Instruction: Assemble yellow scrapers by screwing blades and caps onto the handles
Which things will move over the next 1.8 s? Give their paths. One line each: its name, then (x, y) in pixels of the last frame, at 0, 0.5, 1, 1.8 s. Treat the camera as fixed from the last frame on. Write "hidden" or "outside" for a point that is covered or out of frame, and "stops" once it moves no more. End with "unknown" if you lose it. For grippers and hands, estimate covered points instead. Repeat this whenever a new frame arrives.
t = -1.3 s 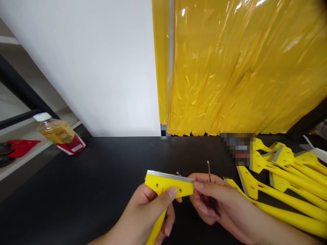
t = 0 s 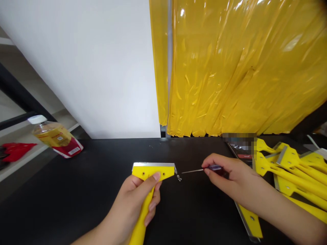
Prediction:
small silver screw: (180, 180) (180, 180) (180, 180) (191, 182)

